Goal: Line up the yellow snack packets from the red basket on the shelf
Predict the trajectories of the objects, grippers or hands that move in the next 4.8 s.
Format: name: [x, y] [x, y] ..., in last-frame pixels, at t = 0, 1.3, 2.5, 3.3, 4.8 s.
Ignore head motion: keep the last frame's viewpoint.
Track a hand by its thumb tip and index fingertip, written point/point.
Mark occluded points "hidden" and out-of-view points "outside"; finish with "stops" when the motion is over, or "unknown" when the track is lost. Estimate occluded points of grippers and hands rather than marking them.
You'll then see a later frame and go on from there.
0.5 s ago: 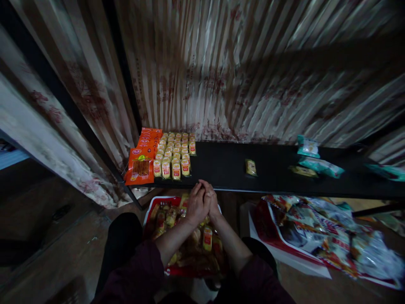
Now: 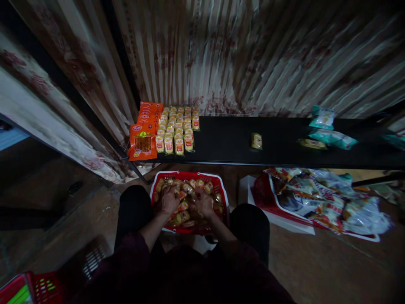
yellow snack packet with red label: hidden hidden [192, 180] [197, 155] [191, 147]
left hand: [177, 193]/[179, 187] [185, 185]/[189, 182] [191, 175]/[192, 174] [193, 162]/[190, 149] [187, 162]/[192, 152]
right hand: [198, 196]/[194, 190] [195, 188]/[194, 182] [196, 183]/[195, 180] [200, 159]/[199, 157] [195, 150]/[195, 147]

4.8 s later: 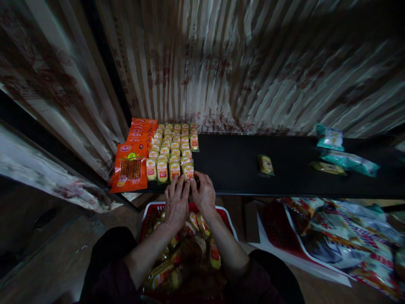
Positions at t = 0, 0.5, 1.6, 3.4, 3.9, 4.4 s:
left hand: [183, 194]/[190, 181] [184, 193]/[190, 179] [185, 197]/[188, 179] [182, 259]/[174, 233] [166, 238]/[162, 224] [169, 243]/[167, 229]
right hand: [194, 178]/[193, 173] [193, 178]/[193, 172] [195, 184]/[196, 175] [188, 259]/[187, 243] [208, 258]/[208, 240] [199, 257]/[202, 241]

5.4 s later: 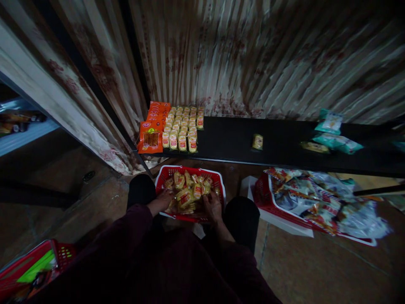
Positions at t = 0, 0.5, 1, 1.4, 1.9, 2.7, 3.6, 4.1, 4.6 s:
yellow snack packet with red label: hidden hidden hidden [190, 181] [193, 183] [197, 176] [198, 168] [198, 171] [197, 171]
left hand: [170, 206]/[175, 200] [173, 203]/[176, 198] [180, 202]/[183, 198] [190, 182]/[191, 182] [192, 184]/[193, 180] [196, 184]/[196, 175] [200, 178]/[199, 176] [196, 175]/[196, 174] [196, 176]/[196, 177]
right hand: [206, 196]/[207, 191] [204, 197]/[204, 193] [207, 188]/[212, 178] [204, 185]/[203, 177] [202, 180]/[201, 176] [201, 181]/[201, 173] [203, 178]/[201, 172] [204, 181]/[202, 173] [204, 181]/[200, 174]

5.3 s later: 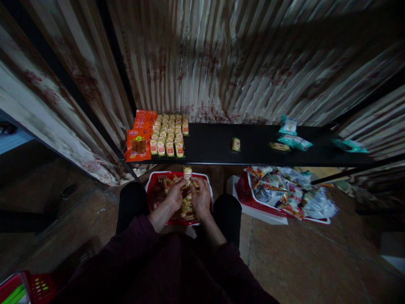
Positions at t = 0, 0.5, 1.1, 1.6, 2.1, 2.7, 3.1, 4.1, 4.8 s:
yellow snack packet with red label: [187, 175] [191, 174] [195, 175] [198, 169] [197, 151] [194, 135] [190, 131] [186, 131] [186, 130]
left hand: [188, 182]/[186, 179] [189, 187]/[189, 178] [187, 186]/[190, 176] [190, 183]/[194, 175] [191, 163]/[194, 156] [192, 143]/[193, 139] [194, 140]/[194, 135] [203, 134]/[201, 129] [202, 130]/[203, 127]
right hand: [193, 184]/[190, 180] [193, 182]/[191, 178] [196, 181]/[196, 175] [198, 176]/[198, 171] [198, 157]/[198, 154] [194, 141]/[194, 139] unknown

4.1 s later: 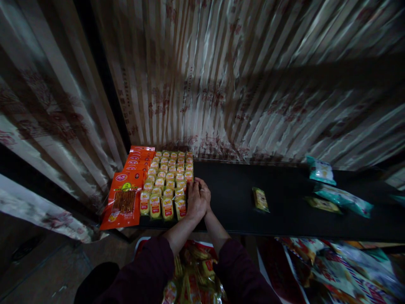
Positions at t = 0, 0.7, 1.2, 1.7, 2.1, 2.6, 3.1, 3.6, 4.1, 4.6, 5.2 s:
yellow snack packet with red label: [181, 209] [181, 209] [181, 209] [181, 209] [181, 204] [179, 194] [179, 194] [179, 195] [177, 209] stops
left hand: [212, 185]/[208, 175] [211, 179]/[211, 172] [206, 185]/[206, 175] [203, 208]/[203, 193] [183, 231]/[186, 210] [177, 222]/[181, 204] [178, 221]/[179, 202] [177, 223]/[179, 203] [175, 283]/[181, 266] outside/[186, 278] outside/[183, 282]
right hand: [196, 188]/[193, 182] [194, 184]/[191, 176] [197, 186]/[195, 176] [199, 200]/[196, 191] [192, 196]/[189, 189] [187, 193]/[184, 186] [187, 192]/[185, 185] [189, 195]/[188, 188] [200, 244]/[196, 228] [198, 303]/[194, 281] outside/[192, 288]

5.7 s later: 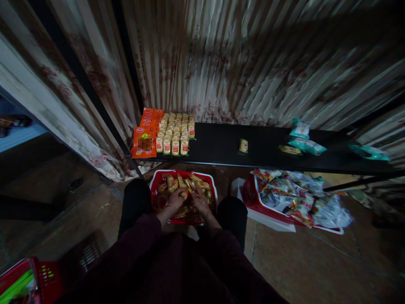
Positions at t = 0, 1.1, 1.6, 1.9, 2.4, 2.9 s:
yellow snack packet with red label: [184, 194] [186, 189] [190, 185] [190, 184] stops
left hand: [184, 198]/[187, 191] [183, 187]/[182, 184] [189, 187]/[186, 184] [188, 186]/[184, 181] [188, 184]/[187, 181] [188, 184]/[188, 181]

